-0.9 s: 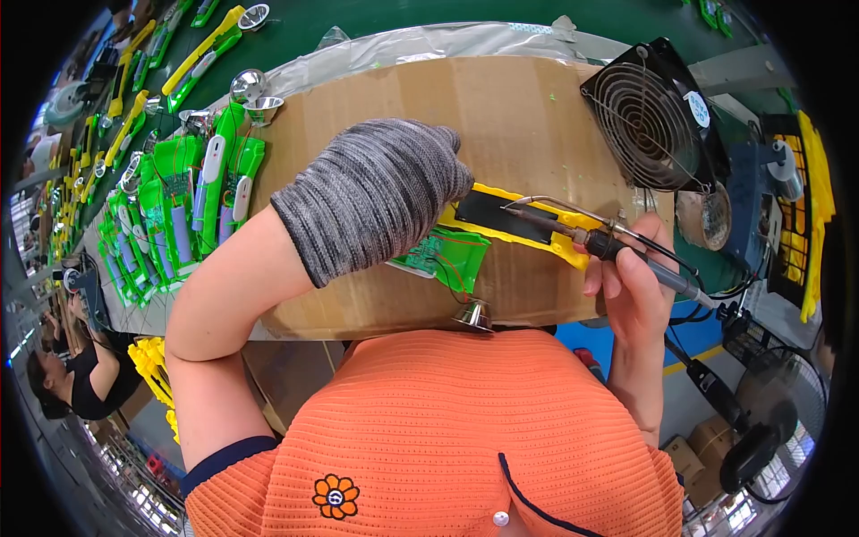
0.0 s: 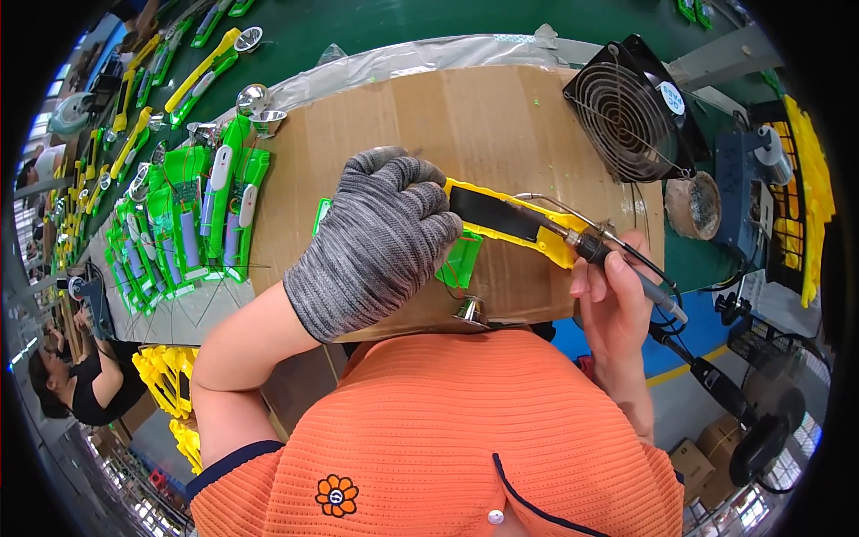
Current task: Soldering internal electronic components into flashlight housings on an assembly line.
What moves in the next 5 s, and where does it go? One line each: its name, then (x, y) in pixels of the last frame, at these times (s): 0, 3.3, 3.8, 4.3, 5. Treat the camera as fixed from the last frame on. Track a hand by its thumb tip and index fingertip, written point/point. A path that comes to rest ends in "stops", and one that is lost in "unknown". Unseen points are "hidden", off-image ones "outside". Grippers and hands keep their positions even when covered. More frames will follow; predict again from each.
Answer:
soldering iron: (599, 252) (606, 254) (614, 246) (583, 210) (613, 232)
yellow flashlight shell: (507, 220) hidden hidden (481, 199) (434, 187)
green flashlight housing with battery and circuit board: (450, 255) (450, 255) (450, 255) (458, 250) (397, 239)
right hand: (611, 257)/(610, 253) (605, 256)/(622, 247) (632, 252)/(626, 255) (596, 211)/(591, 211) (628, 236)/(624, 239)

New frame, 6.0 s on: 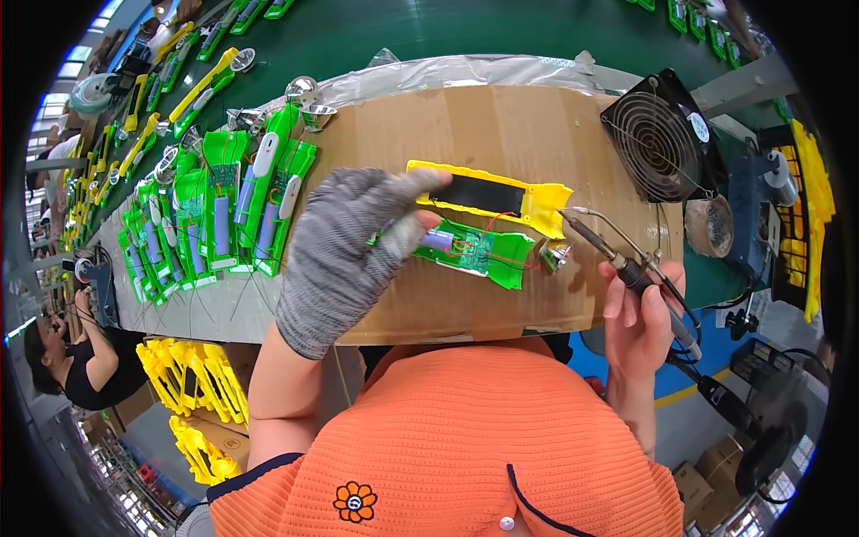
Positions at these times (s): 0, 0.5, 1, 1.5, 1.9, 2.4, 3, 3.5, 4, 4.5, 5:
soldering iron: (636, 279) (580, 216) (588, 214) (578, 230) (555, 213) (535, 209) (532, 210) (535, 210) (666, 260) (729, 309) (620, 305)
left hand: (431, 222)/(441, 182) (419, 209)/(419, 187) (436, 185)/(432, 173) (420, 183)/(420, 176) (406, 185)/(407, 176) (415, 190)/(410, 186) (412, 191)/(407, 189) (408, 194)/(403, 187) (413, 189)/(409, 187) (403, 187)/(403, 178) (371, 227)/(337, 158)
right hand: (650, 288)/(653, 279) (584, 224)/(592, 215) (593, 221)/(599, 214) (578, 233)/(593, 225) (555, 211)/(566, 209) (531, 209)/(545, 207) (527, 210)/(541, 208) (530, 211)/(545, 206) (675, 266)/(684, 262) (732, 311)/(727, 317) (632, 306)/(635, 299)

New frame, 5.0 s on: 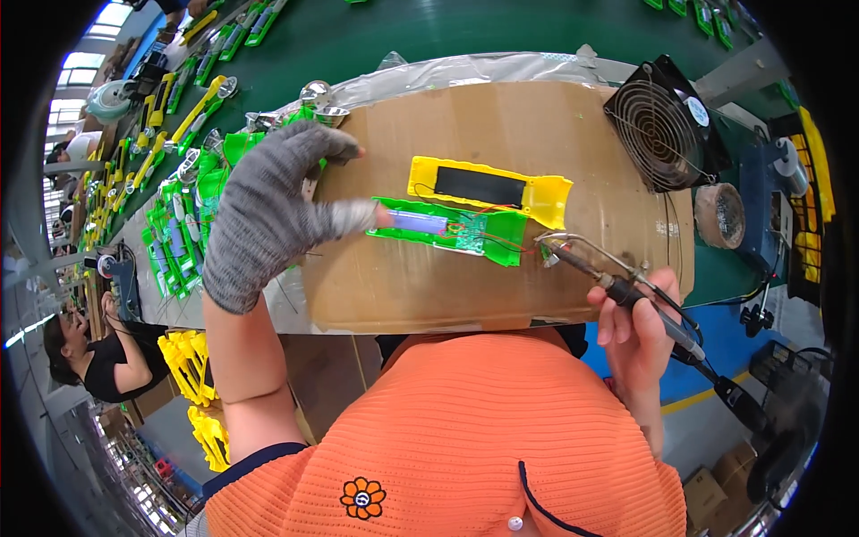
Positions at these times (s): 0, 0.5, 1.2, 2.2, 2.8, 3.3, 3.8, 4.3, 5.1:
soldering iron: (628, 295) (606, 293) (593, 286) (570, 280) (632, 257) (650, 249) (649, 248) (637, 204) (650, 197)
yellow flashlight shell: (489, 189) (489, 189) (489, 189) (489, 189) (489, 189) (496, 189) (395, 9) (313, 24) (313, 24)
green flashlight housing with battery and circuit board: (447, 228) (447, 228) (447, 228) (447, 228) (447, 228) (447, 228) (387, 26) (298, 50) (298, 50)
left hand: (382, 218)/(349, 154) (315, 241)/(318, 222) (454, 247)/(456, 236) (451, 246)/(457, 234) (453, 245)/(456, 230) (434, 208)/(458, 161) (362, 51)/(365, 4) (185, 123)/(162, 80) (217, 371)/(166, 346)
right hand: (640, 297)/(643, 290) (619, 294)/(622, 286) (603, 285)/(612, 279) (571, 279)/(584, 273) (639, 260)/(644, 259) (662, 252)/(661, 259) (657, 248)/(660, 251) (644, 205)/(646, 212) (657, 197)/(652, 212)

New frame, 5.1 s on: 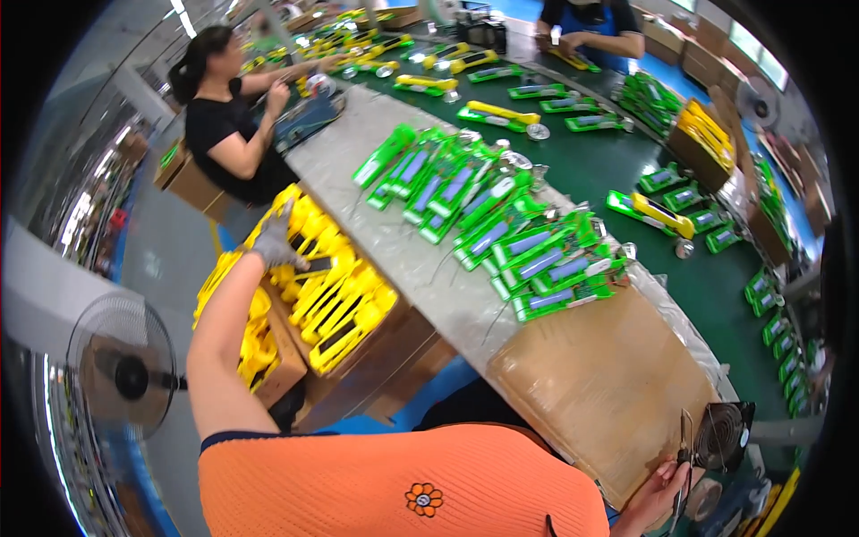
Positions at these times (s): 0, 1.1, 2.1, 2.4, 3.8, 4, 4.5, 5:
soldering iron: (685, 463) (686, 463) (675, 494) (676, 498) (684, 477) (676, 461) (650, 494) (635, 482)
bunch of yellow flashlight shells: (289, 242) (276, 187) (645, 347) (644, 364) stops
yellow flashlight shell: hidden hidden (691, 322) (687, 335) (681, 357) stops
green flashlight housing with battery and circuit board: hidden hidden hidden hidden (585, 443) (585, 408) (592, 413) (596, 422)
left hand: (304, 265)/(294, 195) (285, 224)/(280, 210) (609, 385)/(620, 375) (672, 317)/(688, 308) (566, 429)/(602, 417) (567, 397)/(599, 388) (576, 408)/(604, 398) (593, 429)/(602, 413)
right hand: (687, 466)/(679, 471) (687, 466)/(684, 469) (676, 499)/(675, 502) (675, 504)/(674, 507) (684, 486)/(683, 486) (676, 470)/(676, 469) (649, 500)/(656, 498) (642, 487)/(646, 483)

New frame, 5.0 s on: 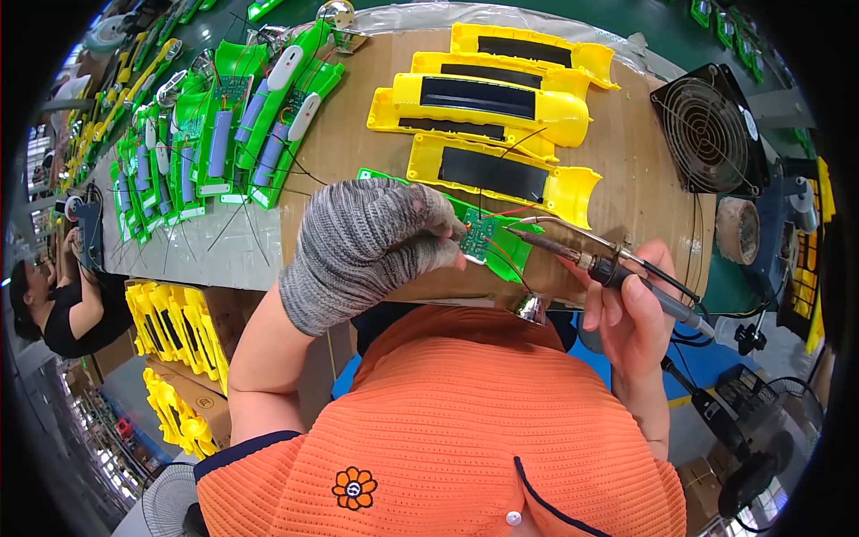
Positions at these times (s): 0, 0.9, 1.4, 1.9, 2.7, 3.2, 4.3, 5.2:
soldering iron: (615, 277) (595, 279) (585, 277) (616, 276) (663, 270) (618, 214) (615, 223) (661, 241)
left hand: (458, 256)/(454, 223) (450, 236)/(455, 220) (445, 236)/(460, 221) (445, 237)/(459, 223) (505, 161)/(501, 138) (442, 175)/(445, 163) (478, 182)/(486, 171) (483, 187)/(485, 172)
right hand: (631, 281)/(636, 267) (604, 286)/(621, 268) (585, 284)/(606, 270) (624, 284)/(637, 267) (682, 276)/(680, 270) (630, 220)/(640, 210) (615, 220)/(624, 217) (672, 246)/(677, 242)

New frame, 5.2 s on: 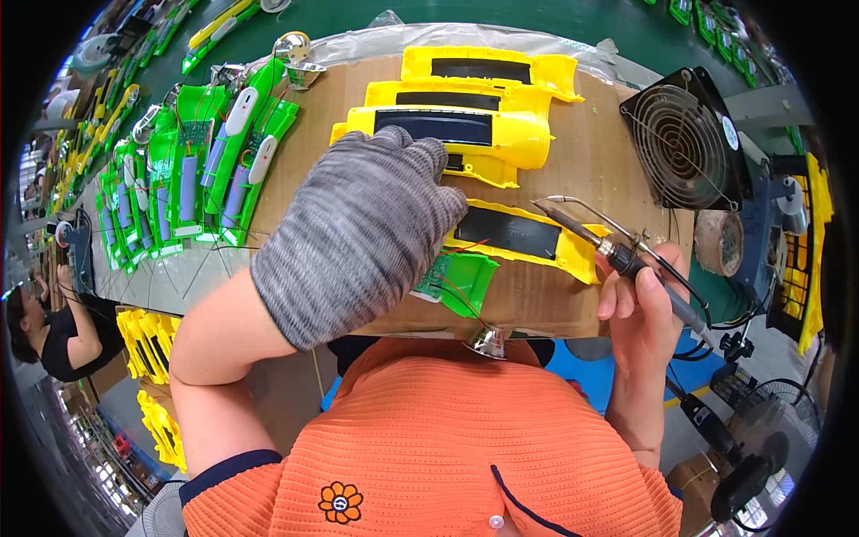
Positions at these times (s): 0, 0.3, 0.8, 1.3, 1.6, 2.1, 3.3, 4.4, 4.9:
soldering iron: (628, 264) (626, 270) (627, 273) (621, 285) (614, 279) (622, 283) (624, 305) (579, 330) (575, 330)
yellow flashlight shell: (515, 235) (515, 235) (518, 231) (534, 237) (531, 239) (540, 242) (475, 205) stops
left hand: (434, 224)/(437, 208) (442, 263)/(449, 239) (501, 257)/(508, 237) (494, 239)/(492, 228) (492, 241)/(489, 227) (506, 241)/(503, 230) (310, 233)/(306, 207) (435, 296)/(450, 266) (433, 297)/(449, 267)
right hand: (640, 270)/(646, 265) (640, 275)/(644, 273) (642, 280)/(638, 274) (625, 287)/(639, 277) (616, 283)/(629, 273) (629, 287)/(638, 279) (642, 307)/(640, 306) (581, 333)/(601, 323) (577, 333)/(597, 322)

